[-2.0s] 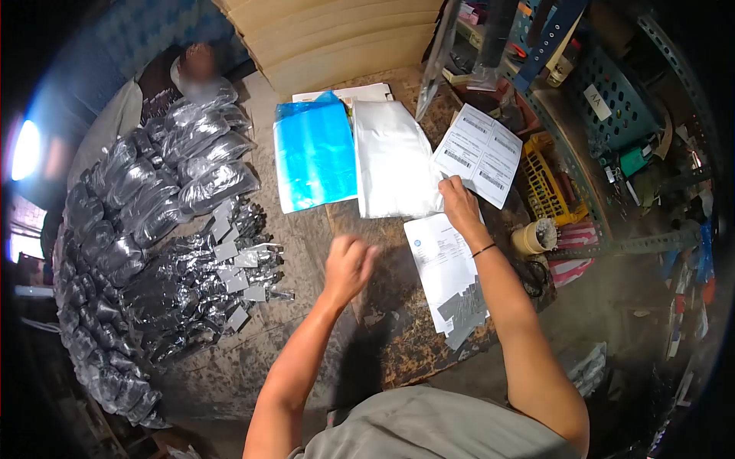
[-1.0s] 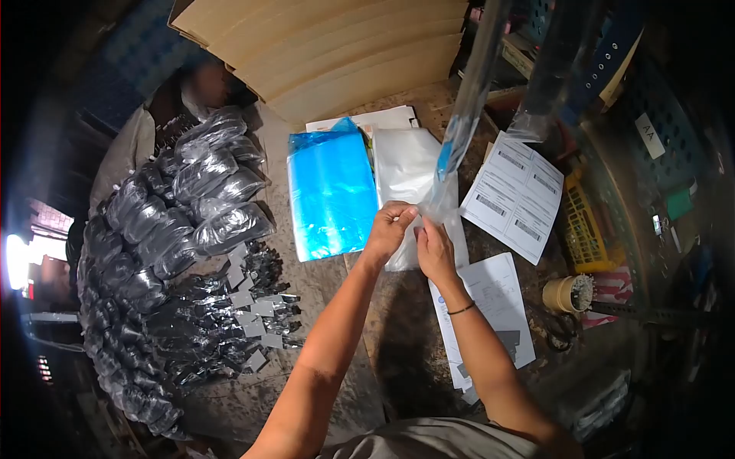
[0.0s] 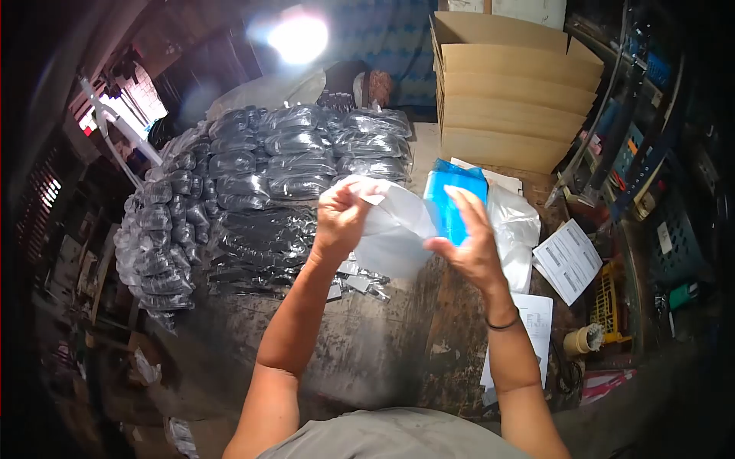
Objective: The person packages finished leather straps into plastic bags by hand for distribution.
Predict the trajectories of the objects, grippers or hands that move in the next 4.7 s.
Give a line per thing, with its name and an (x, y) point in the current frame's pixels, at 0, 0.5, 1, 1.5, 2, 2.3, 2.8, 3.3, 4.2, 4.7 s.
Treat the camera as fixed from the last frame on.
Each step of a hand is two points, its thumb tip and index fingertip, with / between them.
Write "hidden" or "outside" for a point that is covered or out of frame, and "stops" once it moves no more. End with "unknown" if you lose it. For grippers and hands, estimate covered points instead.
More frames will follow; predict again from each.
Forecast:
clear plastic bag: (388, 227) (242, 338) (251, 393) (241, 380) (264, 317) (217, 332) (416, 261) (480, 244) (382, 233) (382, 233)
bundle of black sleeved leather straps: hidden hidden hidden hidden hidden hidden hidden hidden (272, 272) (175, 304)
left hand: (373, 188)/(378, 187) (284, 365)/(266, 344) (227, 367)/(232, 368) (248, 340)/(245, 334) (256, 341)/(264, 327) (239, 355)/(245, 345) (336, 367)/(341, 351) (306, 362)/(306, 356) (275, 267)/(284, 263) (164, 309)/(172, 298)
right hand: (441, 225)/(452, 201) (293, 353)/(296, 352) (336, 360)/(330, 361) (279, 367)/(274, 350) (364, 355)/(349, 342) (336, 384)/(313, 360) (486, 232)/(486, 218) (534, 250)/(534, 228) (289, 285)/(292, 275) (319, 306)/(319, 295)

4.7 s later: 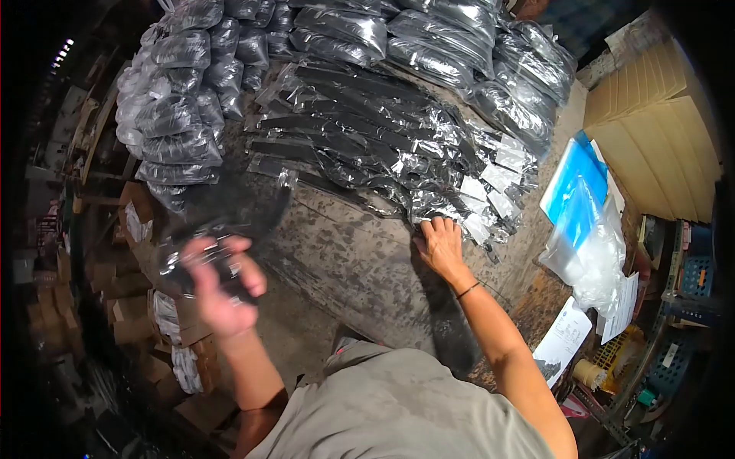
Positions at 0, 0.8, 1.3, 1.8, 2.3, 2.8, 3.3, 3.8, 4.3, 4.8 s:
bundle of black sleeved leather straps: (218, 255) (255, 258) (334, 283) (325, 256) (317, 255) (316, 257) (332, 256) (345, 264) (394, 297) (396, 431)
left hand: (193, 269)/(209, 241) (236, 276)/(224, 234) (345, 258)/(374, 260) (348, 247)/(341, 226) (335, 265)/(338, 246) (340, 266)/(340, 245) (339, 252)/(358, 230) (382, 247)/(393, 229) (431, 328)/(431, 328) outside/(462, 418)
right hand: (419, 241)/(425, 228) (428, 224)/(435, 205) (404, 235)/(412, 240) (459, 160)/(469, 140) (476, 154)/(483, 139) (475, 159)/(486, 140) (475, 146)/(484, 131) (379, 147)/(408, 93) (446, 371)/(490, 350) (408, 458)/(454, 457)

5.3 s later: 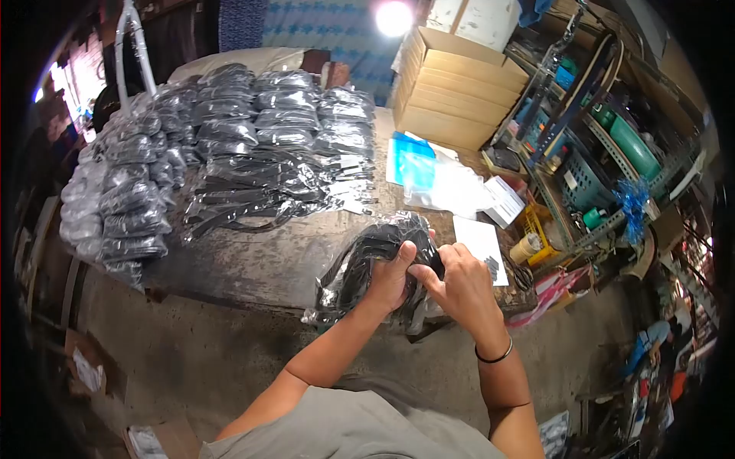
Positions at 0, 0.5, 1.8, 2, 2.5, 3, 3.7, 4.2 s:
bundle of black sleeved leather straps: (377, 255) (368, 231) (396, 209) (392, 200) (394, 175) (422, 133) (404, 129) (431, 122)
left hand: (408, 244)/(422, 229) (397, 238)/(413, 226) (381, 168)/(431, 166) (373, 155)/(430, 159) (371, 136)/(427, 144) (429, 117)/(435, 106) (390, 114)/(383, 88) (441, 154)/(439, 135)
right hand: (416, 271)/(442, 258) (426, 205)/(440, 199) (438, 203)/(449, 194) (439, 193)/(444, 181) (422, 175)/(434, 165) (434, 138)/(441, 113) (426, 106)/(428, 82) (430, 93)/(433, 66)

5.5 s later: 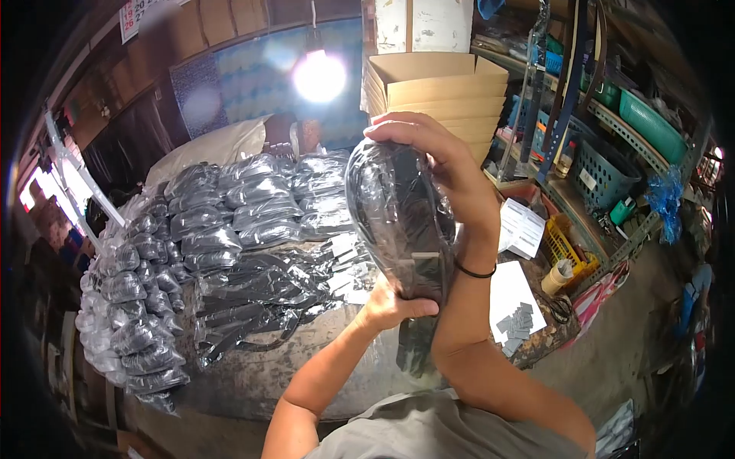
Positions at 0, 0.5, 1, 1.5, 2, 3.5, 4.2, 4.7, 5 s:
bundle of black sleeved leather straps: (404, 235) (377, 244) (377, 234) (373, 235) (369, 241) (364, 236) (335, 210) (325, 256) (338, 258)
left hand: (438, 311)/(437, 276) (414, 300)/(413, 281) (410, 309)/(411, 283) (408, 306)/(413, 288) (403, 315)/(415, 267) (401, 291)/(391, 256) (376, 248)/(363, 237) (369, 292)/(353, 267) (381, 306)/(369, 278)
right hand: (402, 172)/(379, 140) (384, 194)/(336, 172) (365, 187)/(352, 153) (356, 186)/(349, 149) (339, 195)/(328, 158) (350, 172)/(331, 143) (403, 309)/(365, 328) (424, 294)/(422, 291) (392, 300)/(392, 294)

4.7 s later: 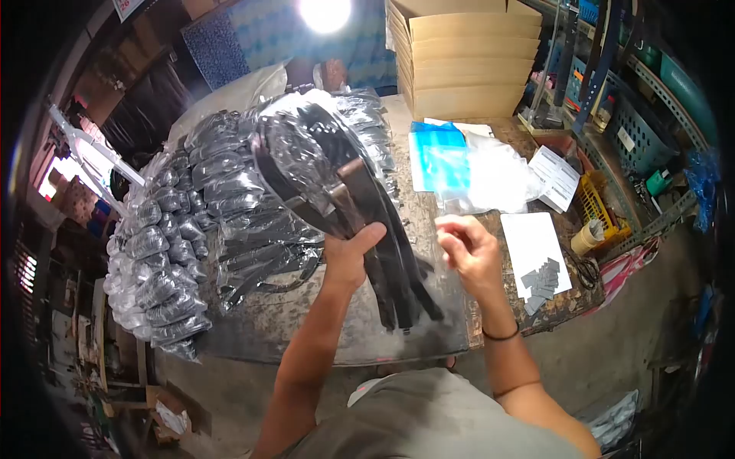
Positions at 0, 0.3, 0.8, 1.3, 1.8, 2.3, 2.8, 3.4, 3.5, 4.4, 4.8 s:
bundle of black sleeved leather straps: (333, 189) (346, 191) (342, 177) (358, 161) (339, 203) (377, 228) (407, 225) (417, 226) (420, 226) (362, 258) (321, 261)
left hand: (379, 229)/(365, 201) (392, 245)/(381, 214) (390, 214)/(377, 196) (402, 202)/(385, 184) (411, 266)/(413, 242) (396, 316)/(408, 273) (414, 296)/(420, 258) (423, 277)/(418, 248) (426, 276)/(416, 241) (337, 283)/(373, 259) (308, 277)/(342, 260)
right hand: (439, 235)/(437, 232) (404, 239)/(405, 232) (420, 211)/(427, 196) (417, 249)/(416, 244) (480, 245)/(427, 239) (478, 245)/(423, 226) (465, 239)/(415, 215) (452, 254)/(423, 224) (453, 253)/(426, 222) (377, 276)/(378, 249) (321, 267)/(333, 214)

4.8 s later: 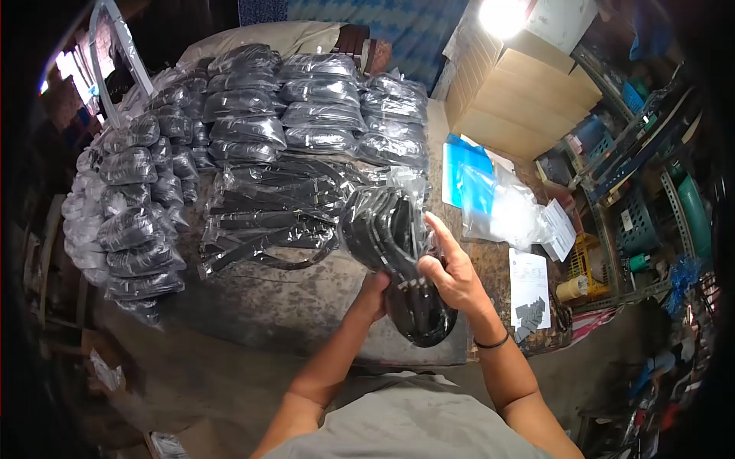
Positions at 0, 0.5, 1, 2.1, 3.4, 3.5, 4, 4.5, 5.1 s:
clear plastic bag: (503, 208) (503, 208) (503, 208) (513, 216) (538, 243) (522, 244) (518, 254) (521, 258) (528, 279)
bundle of black sleeved leather straps: (400, 258) (432, 276) (505, 279) (562, 289) (525, 283) (524, 280) (522, 271) (512, 266) (527, 266)
left hand: (378, 272)/(405, 259) (443, 266)/(436, 269) (514, 285)/(494, 260) (518, 200)/(515, 203) (528, 269)/(531, 249) (507, 268)/(502, 257) (509, 300)/(518, 293) (516, 298)/(524, 293) (539, 353)/(552, 343)
right hand: (416, 268)/(434, 213) (450, 285)/(434, 263) (519, 286)/(502, 268) (571, 298)/(561, 286) (538, 287)/(523, 280) (540, 283)/(524, 275) (537, 275)/(519, 267) (525, 278)/(509, 269) (520, 261)/(508, 250)

